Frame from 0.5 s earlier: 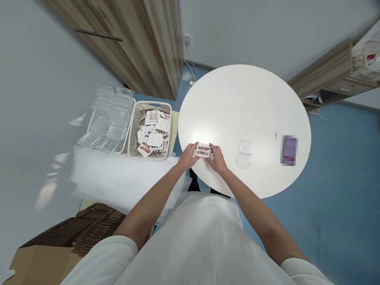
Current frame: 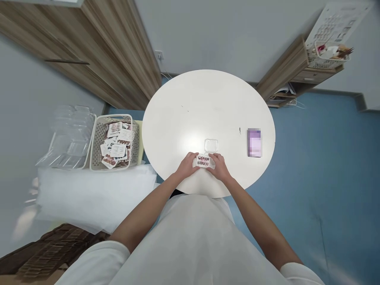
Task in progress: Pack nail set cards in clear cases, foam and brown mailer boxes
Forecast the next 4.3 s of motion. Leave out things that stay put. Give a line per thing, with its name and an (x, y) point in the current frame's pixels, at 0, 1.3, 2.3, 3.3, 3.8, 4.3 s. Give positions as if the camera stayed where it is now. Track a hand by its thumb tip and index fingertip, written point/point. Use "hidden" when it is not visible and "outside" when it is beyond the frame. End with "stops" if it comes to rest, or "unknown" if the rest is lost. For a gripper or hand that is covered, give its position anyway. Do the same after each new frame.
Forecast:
nail set card: (203, 161) (211, 159) (208, 165) (193, 188) (195, 187) (210, 180)
clear plastic case: (211, 149) (211, 153) (208, 159) (194, 184) (195, 184) (210, 178)
left hand: (199, 168)/(200, 155) (206, 167)/(206, 154) (202, 169)/(201, 164) (184, 190)/(185, 180) (185, 190)/(187, 181) (204, 185)/(205, 180)
right hand: (208, 169)/(209, 155) (215, 166)/(214, 153) (214, 170)/(214, 159) (203, 184)/(202, 176) (203, 189)/(206, 173) (217, 183)/(219, 174)

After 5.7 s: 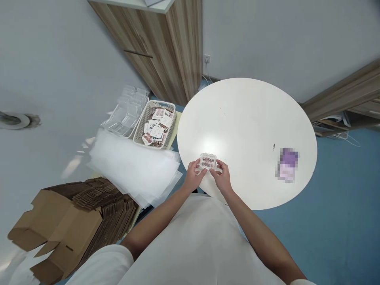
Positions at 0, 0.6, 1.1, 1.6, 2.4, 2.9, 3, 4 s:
nail set card: (208, 162) (187, 140) (186, 136) stops
clear plastic case: (208, 162) (187, 139) (186, 135) stops
white foam sheet: (134, 167) (134, 167) (134, 167) (134, 167) (134, 167) (134, 167) (134, 167) (127, 160)
left hand: (205, 170)/(200, 159) (184, 143)/(182, 137) (184, 141)/(181, 134) (183, 142)/(176, 133) (175, 182)/(173, 176) (146, 200)/(146, 193) (144, 201)/(143, 193) (142, 165)/(141, 165)
right hand: (212, 170)/(217, 161) (188, 146)/(194, 138) (185, 144)/(192, 135) (186, 147)/(195, 136) (188, 178)/(186, 174) (158, 185)/(157, 179) (156, 185)/(155, 178) (143, 163)/(141, 156)

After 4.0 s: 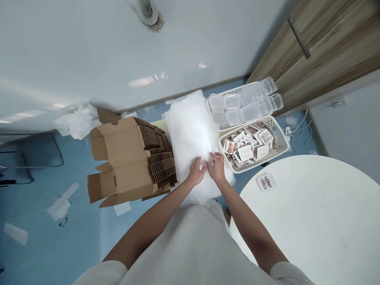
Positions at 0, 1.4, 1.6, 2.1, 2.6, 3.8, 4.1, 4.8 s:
nail set card: (267, 182) (267, 182) (267, 182) (267, 182) (267, 182) (266, 182) (265, 182) (276, 219)
clear plastic case: (266, 182) (266, 182) (266, 182) (266, 182) (266, 182) (266, 182) (265, 181) (275, 219)
white foam sheet: (196, 142) (260, 238) (269, 251) (276, 253) (278, 247) stops
left hand: (206, 165)/(202, 158) (242, 225)/(244, 208) (254, 237)/(259, 222) (264, 242)/(269, 227) (263, 254)/(272, 244) (261, 182)/(260, 171) unknown
right hand: (208, 162)/(210, 154) (287, 283)/(299, 270) outside/(303, 283) (294, 284)/outside (276, 270)/(285, 262) (262, 204)/(268, 196) (255, 197)/(266, 188) (262, 233)/(274, 224)

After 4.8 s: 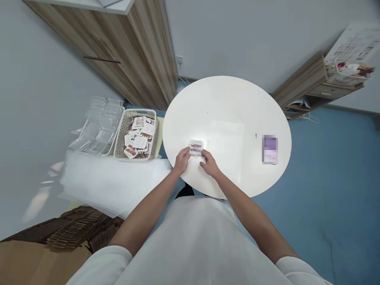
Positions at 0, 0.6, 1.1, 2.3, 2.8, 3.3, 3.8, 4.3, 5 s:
nail set card: (196, 148) (225, 164) (225, 165) hidden hidden hidden hidden hidden hidden
clear plastic case: (196, 148) (225, 164) (225, 164) (224, 168) hidden hidden hidden hidden hidden
white foam sheet: (222, 157) (222, 157) (222, 157) (224, 153) (224, 153) (224, 155) (222, 162) (220, 164) (221, 167)
left hand: (189, 154)/(191, 148) (219, 171)/(224, 166) (215, 175)/(218, 163) (218, 170)/(219, 168) (218, 178)/(226, 171) (221, 179)/(222, 173) (220, 180)/(218, 175) (215, 168)/(212, 171) (212, 167)/(210, 160)
right hand: (201, 163)/(201, 151) (232, 178)/(228, 166) (228, 186)/(226, 174) (231, 172)/(230, 168) (226, 174)/(223, 171) (223, 179)/(224, 174) (223, 180)/(224, 180) (225, 173)/(224, 170) (240, 177)/(240, 171)

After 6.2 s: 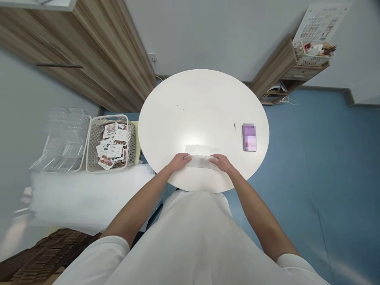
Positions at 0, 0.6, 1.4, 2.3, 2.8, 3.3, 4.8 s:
white foam sheet: (199, 158) (203, 152) (206, 164) (195, 177) (202, 178) (215, 172) (212, 173)
left hand: (192, 159)/(191, 162) (187, 155)/(184, 153) (203, 179)/(206, 165) (191, 173)/(181, 164) (193, 175)/(191, 177) (206, 178)/(208, 176) (203, 175)/(204, 169)
right hand: (210, 160)/(209, 159) (219, 159)/(218, 154) (217, 168)/(226, 163) (209, 174)/(207, 166) (208, 175)/(206, 167) (209, 172)/(206, 168) (209, 174)/(206, 172)

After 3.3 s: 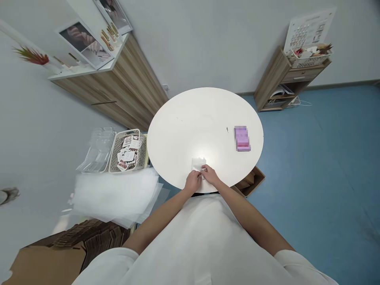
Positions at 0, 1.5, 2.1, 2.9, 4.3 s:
white foam sheet: (199, 166) (197, 169) (198, 163) (198, 163) (155, 143)
left hand: (200, 178)/(202, 177) (196, 175)/(198, 169) (196, 166)/(192, 159) (196, 166)/(193, 166) (151, 148)/(149, 146)
right hand: (203, 172)/(201, 170) (202, 174)/(201, 172) (203, 162)/(201, 154) (203, 169)/(202, 165) (155, 154)/(158, 144)

